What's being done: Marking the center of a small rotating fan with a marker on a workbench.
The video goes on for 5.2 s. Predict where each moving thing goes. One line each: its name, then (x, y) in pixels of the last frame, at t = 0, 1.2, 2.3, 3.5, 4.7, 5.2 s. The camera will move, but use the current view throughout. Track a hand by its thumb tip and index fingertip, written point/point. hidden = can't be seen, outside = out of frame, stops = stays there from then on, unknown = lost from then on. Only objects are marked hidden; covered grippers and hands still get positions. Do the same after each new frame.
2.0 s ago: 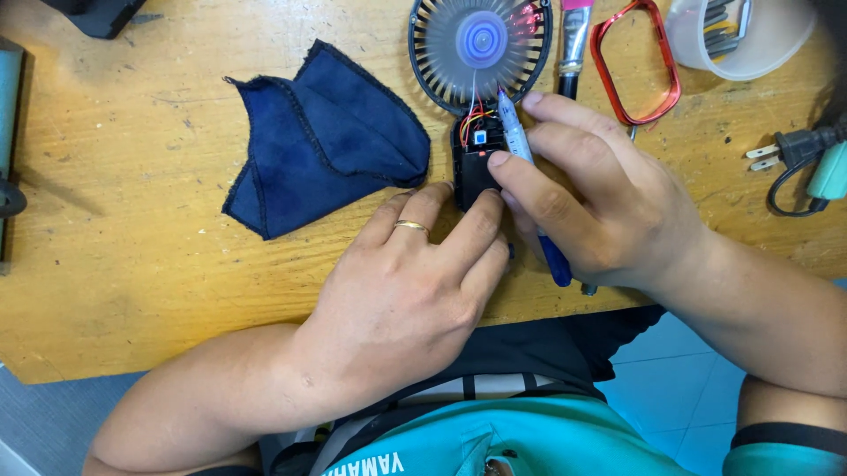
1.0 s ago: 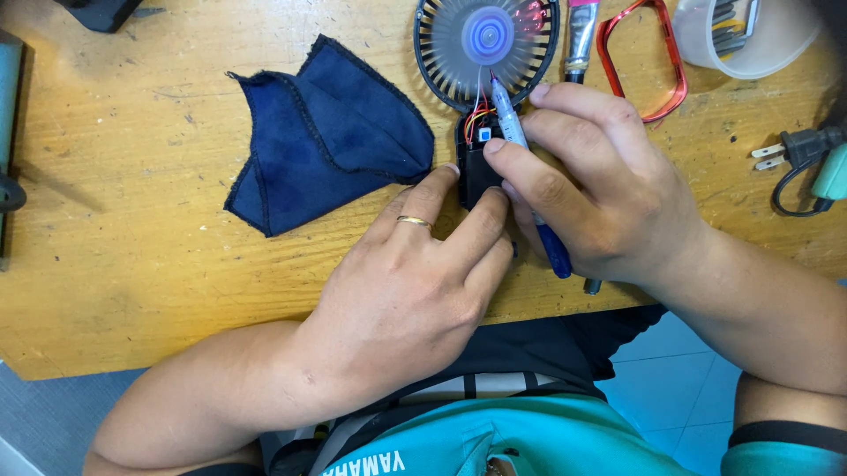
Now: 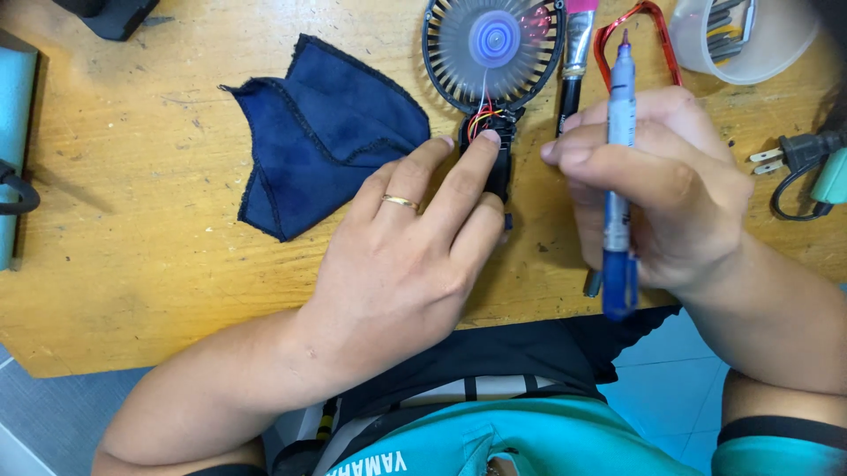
blue marker pen: (619, 178) (608, 162) (605, 162) (640, 175) (656, 175) (684, 178)
small black handheld fan: (491, 78) (491, 77) (489, 79) (491, 87) (484, 106) (485, 145)
left hand: (482, 233)/(486, 198) (485, 244)/(497, 201) (484, 247)/(496, 205) (502, 243)/(496, 210) (491, 261)/(493, 220) (493, 280)/(497, 233)
right hand: (559, 155)/(576, 162) (535, 128)/(546, 107) (530, 126)/(541, 105) (546, 135)/(576, 105) (555, 139)/(590, 108) (576, 156)/(607, 119)

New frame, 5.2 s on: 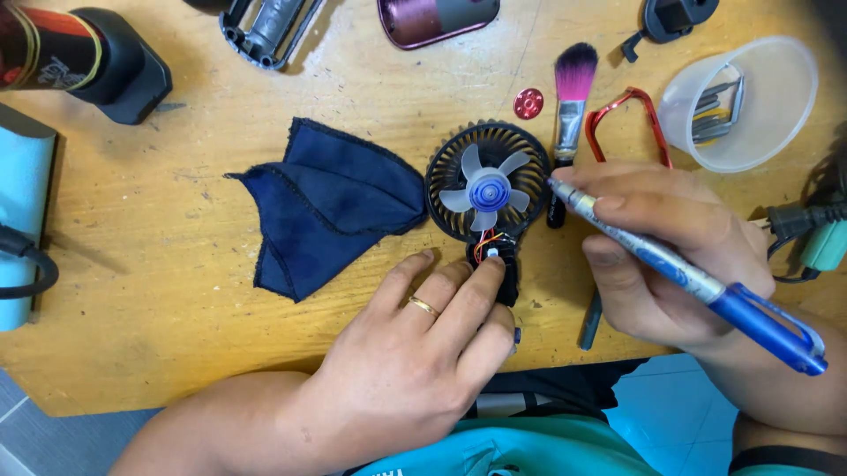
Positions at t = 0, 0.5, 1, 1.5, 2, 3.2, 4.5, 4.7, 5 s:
blue marker pen: (684, 274) (689, 284) (641, 290) (619, 297) (638, 283) (626, 286) stops
right hand: (579, 236)/(609, 209) (580, 249)/(614, 224) (550, 252)/(568, 233) (542, 258)/(545, 241) (553, 247)/(561, 228) (532, 253)/(551, 225) (532, 244)/(550, 223) stops

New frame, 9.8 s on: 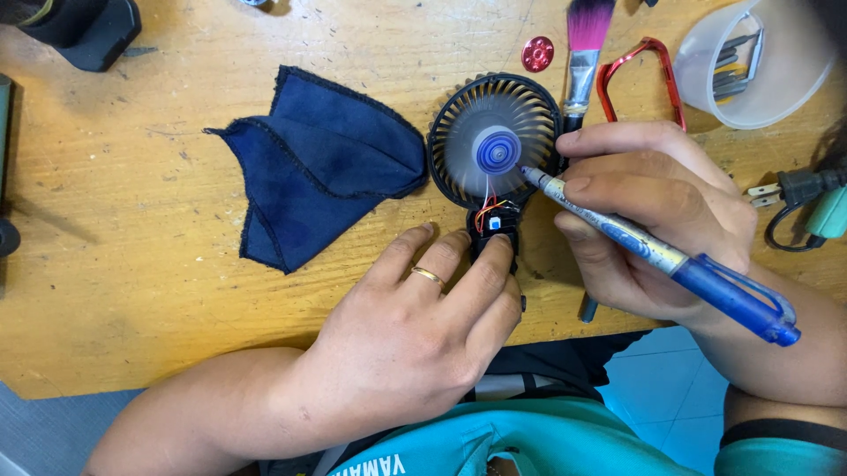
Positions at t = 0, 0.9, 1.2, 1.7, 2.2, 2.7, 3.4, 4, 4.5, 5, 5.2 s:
blue marker pen: (658, 254) (659, 252) (647, 250) (646, 249) (646, 248) (649, 250) (641, 248) stops

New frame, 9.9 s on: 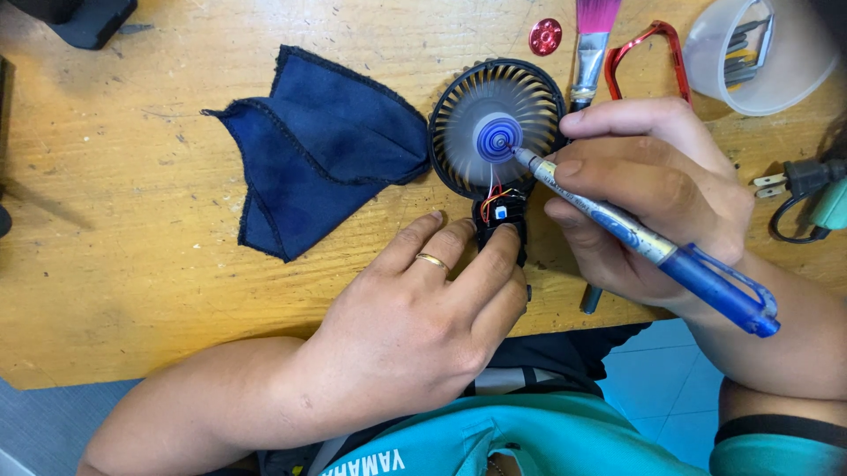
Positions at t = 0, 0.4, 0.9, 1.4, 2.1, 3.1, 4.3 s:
blue marker pen: (644, 239) (645, 239) (663, 250) (662, 251) (653, 249) stops
right hand: (537, 198)/(561, 173) (539, 198)/(562, 173) (555, 205)/(574, 179) stops

